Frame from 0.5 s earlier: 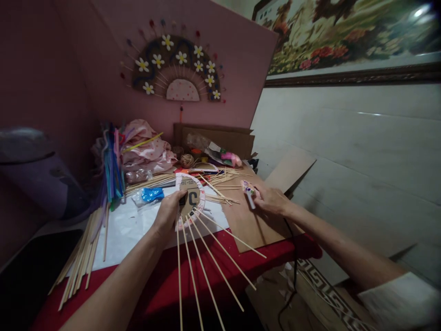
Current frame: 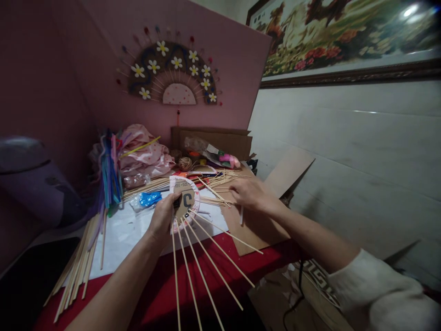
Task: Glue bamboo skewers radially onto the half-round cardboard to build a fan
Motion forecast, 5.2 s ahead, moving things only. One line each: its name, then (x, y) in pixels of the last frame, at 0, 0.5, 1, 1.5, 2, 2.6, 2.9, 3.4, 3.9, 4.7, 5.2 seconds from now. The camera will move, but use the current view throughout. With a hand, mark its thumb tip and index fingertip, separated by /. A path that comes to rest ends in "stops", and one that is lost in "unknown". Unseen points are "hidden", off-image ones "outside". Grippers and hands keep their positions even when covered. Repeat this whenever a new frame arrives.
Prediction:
half-round cardboard fan base with skewers: (185, 200) (186, 200) (186, 201) (188, 202) (187, 200) (186, 199) (185, 197) (177, 195) (182, 196) stops
bamboo skewer: (214, 192) (207, 185) (210, 179) (220, 212) (220, 215) (221, 215) (219, 210) (223, 205) (224, 202) (234, 202) (235, 206)
left hand: (183, 194)/(188, 195) (184, 194)/(187, 196) (184, 195)/(189, 196) (186, 197)/(192, 198) (185, 196)/(190, 196) (191, 197)/(190, 196) (189, 197)/(190, 196) (178, 191)/(182, 189) (185, 193)/(187, 193) stops
right hand: (234, 190)/(232, 193) (211, 187)/(210, 191) (208, 181)/(210, 185) (222, 215)/(215, 214) (221, 218)/(215, 218) (220, 216)/(214, 216) (222, 211)/(216, 214) (218, 222)/(211, 195) (214, 203)/(210, 199) (211, 205)/(212, 203) (212, 207)/(212, 205)

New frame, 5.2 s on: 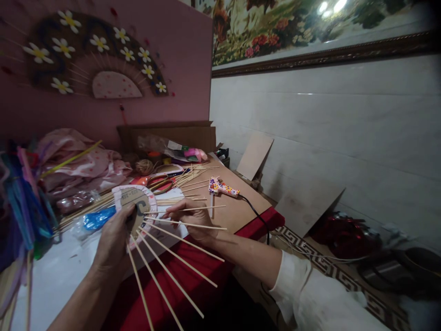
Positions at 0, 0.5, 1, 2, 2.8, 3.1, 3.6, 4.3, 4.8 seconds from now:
left hand: (139, 209)/(142, 205) (135, 208)/(140, 207) (136, 208)/(140, 208) (144, 215)/(143, 203) (145, 215)/(142, 207) (145, 215)/(142, 207) (149, 215)/(146, 204) (146, 215)/(143, 208) (144, 215)/(144, 209)

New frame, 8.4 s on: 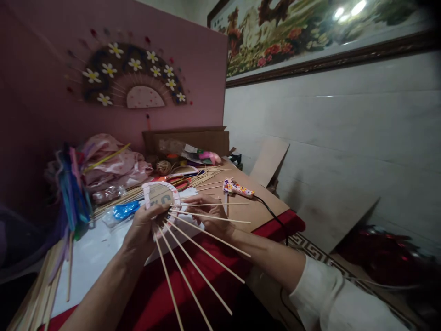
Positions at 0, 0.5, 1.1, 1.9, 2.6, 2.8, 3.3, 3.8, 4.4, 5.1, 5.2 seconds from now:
floral-patterned hot glue gun: (236, 188) (236, 188) (236, 188) (236, 188) (236, 188) (236, 188) (236, 188) (233, 188) (244, 167) (204, 197) (203, 197)
bamboo skewer: (209, 205) (211, 208) (212, 210) (212, 211) (216, 213) (217, 215) (211, 211) (211, 209) (215, 215) (220, 229) (219, 230)
left hand: (170, 207)/(168, 196) (172, 208)/(170, 200) (172, 209)/(171, 196) (171, 209)/(169, 196) (172, 208)/(169, 196) (172, 209)/(170, 197) (170, 208)/(166, 197) (167, 208)/(165, 199) (171, 210)/(169, 201) (177, 215)/(180, 204) (178, 215)/(180, 204)
right hand: (186, 209)/(185, 204) (187, 214)/(184, 204) (188, 214)/(183, 211) (187, 215)/(184, 210) (188, 207)/(186, 204) (188, 207)/(186, 206) (194, 201)/(192, 199) (236, 195)/(232, 189) (241, 178)/(236, 179) (203, 215)/(219, 214) (203, 214)/(219, 213)

